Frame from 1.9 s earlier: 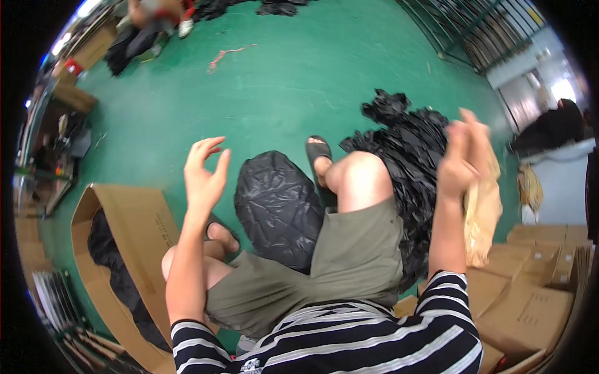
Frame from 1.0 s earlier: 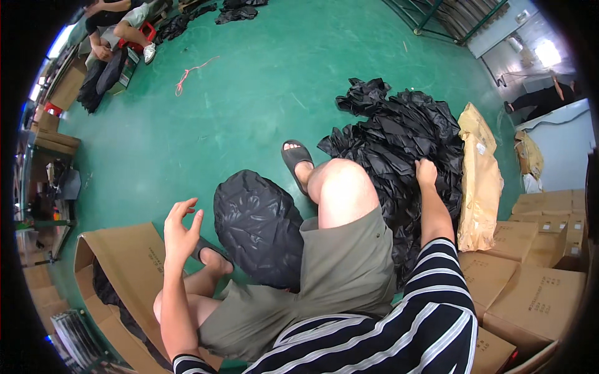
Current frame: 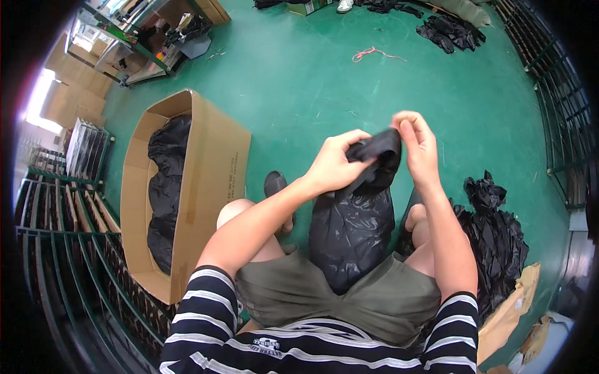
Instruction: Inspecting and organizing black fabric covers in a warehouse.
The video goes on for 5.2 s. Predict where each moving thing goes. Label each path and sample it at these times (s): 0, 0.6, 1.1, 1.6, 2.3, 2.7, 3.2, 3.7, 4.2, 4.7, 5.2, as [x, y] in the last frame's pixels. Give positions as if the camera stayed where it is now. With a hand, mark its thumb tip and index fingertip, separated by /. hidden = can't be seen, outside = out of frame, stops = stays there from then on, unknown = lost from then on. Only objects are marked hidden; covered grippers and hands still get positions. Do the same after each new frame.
black fabric cover: [376, 159] [363, 141] [359, 166] [376, 176] [389, 183] [376, 170] [376, 177] [376, 166] [373, 168] [391, 161] [389, 160]
left hand: [373, 159]/[374, 139] [328, 115]/[337, 107] [319, 119]/[337, 131] [347, 128]/[355, 143] [366, 150]/[370, 155] [351, 132]/[370, 139] [346, 162]/[368, 160] [325, 139]/[361, 149] [352, 135]/[384, 147] [366, 144]/[370, 137] [364, 138]/[387, 147]
right hand: [394, 128]/[397, 120] [419, 129]/[406, 135] [428, 167]/[417, 170] [407, 161]/[397, 167] [438, 149]/[415, 144] [430, 170]/[415, 167] [422, 136]/[415, 151] [423, 113]/[426, 129] [417, 133]/[415, 151] [452, 114]/[448, 144] [455, 111]/[450, 139]

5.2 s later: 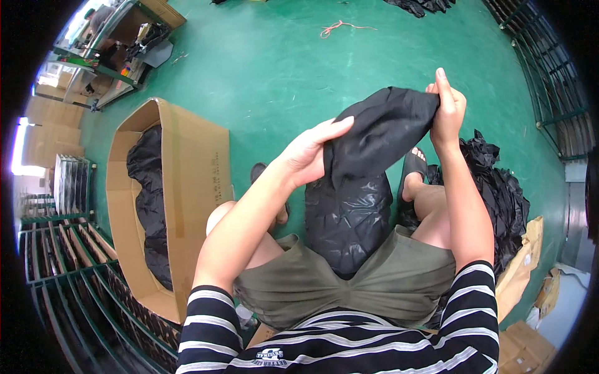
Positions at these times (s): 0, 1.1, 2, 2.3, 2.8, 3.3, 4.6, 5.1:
black fabric cover: [376, 134] [365, 176] [354, 217] [360, 306] [348, 210] [343, 202] [345, 204] [346, 206]
left hand: [345, 114]/[372, 120] [336, 143]/[368, 144] [292, 196]/[315, 197] [302, 222]/[311, 242] [310, 154]/[320, 155] [321, 150]/[327, 153] [311, 199]/[308, 207] [303, 212]/[304, 224]
right hand: [439, 72]/[438, 103] [381, 95]/[368, 133] [428, 198]/[429, 190] [428, 291]/[429, 278] [381, 158]/[379, 161] [379, 153]/[375, 154] [386, 200]/[383, 201] [384, 222]/[380, 227]

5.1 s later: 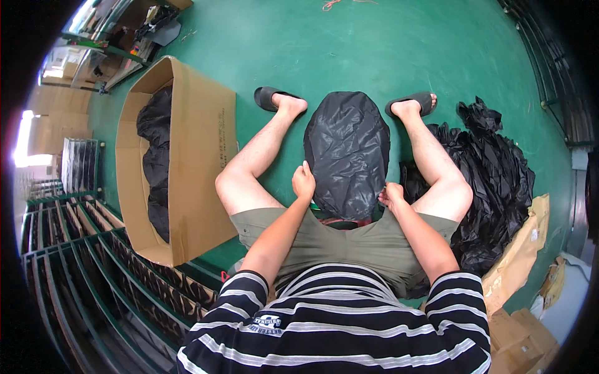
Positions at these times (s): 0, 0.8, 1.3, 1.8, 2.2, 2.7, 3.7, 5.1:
left hand: [305, 161]/[306, 175] [308, 161]/[298, 160] [357, 181]/[352, 155] [347, 186]/[340, 162] [336, 158]/[318, 137] [337, 165]/[317, 142] [333, 172]/[334, 152] [379, 215]/[376, 213]
right hand: [387, 177]/[383, 183] [380, 183]/[388, 174] [381, 178]/[394, 164] [353, 161]/[367, 143] [353, 164]/[368, 145] unknown

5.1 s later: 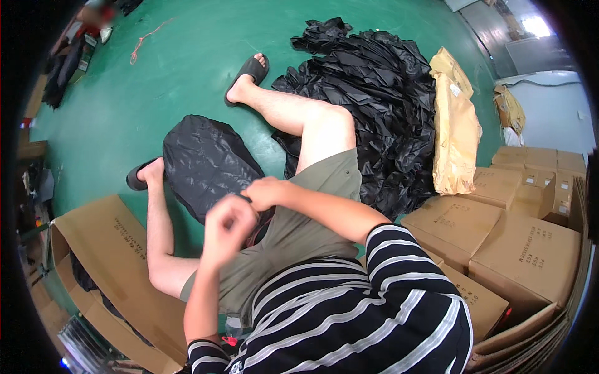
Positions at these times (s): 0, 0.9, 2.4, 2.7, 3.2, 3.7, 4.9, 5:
black fabric cover: hidden [395, 157] [173, 219] [166, 249] [231, 200] [227, 207] [190, 204] [204, 198]
left hand: [249, 221]/[247, 221] [242, 221]/[229, 212] [207, 213]/[199, 198] [155, 208]/[159, 188] [213, 208]/[196, 182] [219, 232]/[170, 206] [222, 234]/[161, 242] [245, 227]/[181, 237]
right hand: [246, 207]/[242, 190] [390, 158]/[397, 164] [219, 283]/[198, 292] [226, 296]/[212, 293] [235, 201]/[223, 204] [238, 163]/[205, 176] [211, 203]/[205, 183] [207, 248]/[208, 238]

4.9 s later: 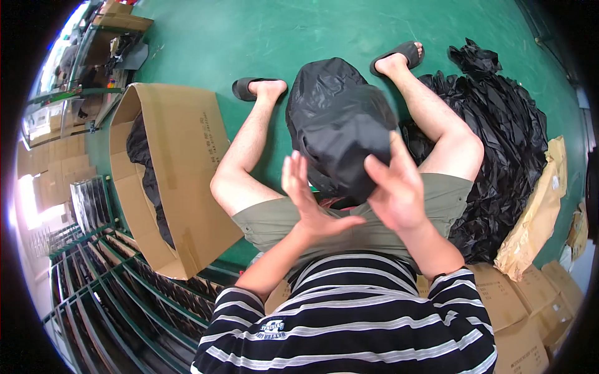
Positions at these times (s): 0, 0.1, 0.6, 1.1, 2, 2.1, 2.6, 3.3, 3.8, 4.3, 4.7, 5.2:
black fabric cover: [346, 142] [355, 144] [344, 193] [328, 186] [337, 215] [341, 225] [337, 228] [341, 212] [359, 299] [353, 285] [348, 288] [359, 282]
left hand: [341, 185]/[276, 158] [364, 192]/[302, 165] [306, 164]/[324, 147] [278, 152]/[295, 133] [287, 191]/[263, 91] [291, 199]/[279, 107] [284, 227]/[296, 219] [287, 193]/[293, 186] [257, 277]/[273, 282] [269, 256]/[287, 264] [270, 252]/[288, 258] [281, 259]/[300, 265]
right hand: [372, 155]/[373, 133] [337, 194]/[346, 185] [389, 165]/[395, 113] [391, 150]/[381, 135] [419, 217]/[413, 209] [425, 235]/[415, 220] [387, 244]/[393, 238] [382, 207]/[376, 215] [433, 301]/[450, 284] [425, 282]/[441, 270] [431, 285]/[447, 265] [436, 278]/[440, 265]

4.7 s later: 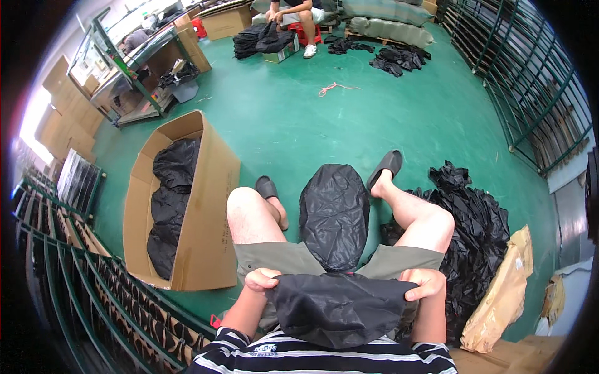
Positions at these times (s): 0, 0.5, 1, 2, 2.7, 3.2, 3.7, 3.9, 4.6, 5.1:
black fabric cover: [341, 308] [349, 306] [337, 283] [334, 273] [342, 277] [337, 278] [337, 277] [336, 280] [337, 286] [344, 284]
left hand: [280, 273]/[294, 281] [285, 285]/[300, 292] [293, 246]/[309, 253] [288, 250]/[315, 258] [297, 267]/[316, 283] [292, 281]/[300, 291] [289, 268]/[300, 280] [288, 258]/[300, 271] [285, 278]/[296, 292] [304, 274]/[312, 274]
right hand: [407, 300]/[417, 294] [410, 298]/[411, 296] [387, 285]/[388, 284] [367, 257]/[375, 263] [385, 259]/[393, 265] [388, 271]/[392, 275] [385, 272]/[385, 280] [385, 277]/[386, 282] [385, 284]/[377, 294] [377, 266]/[373, 275]

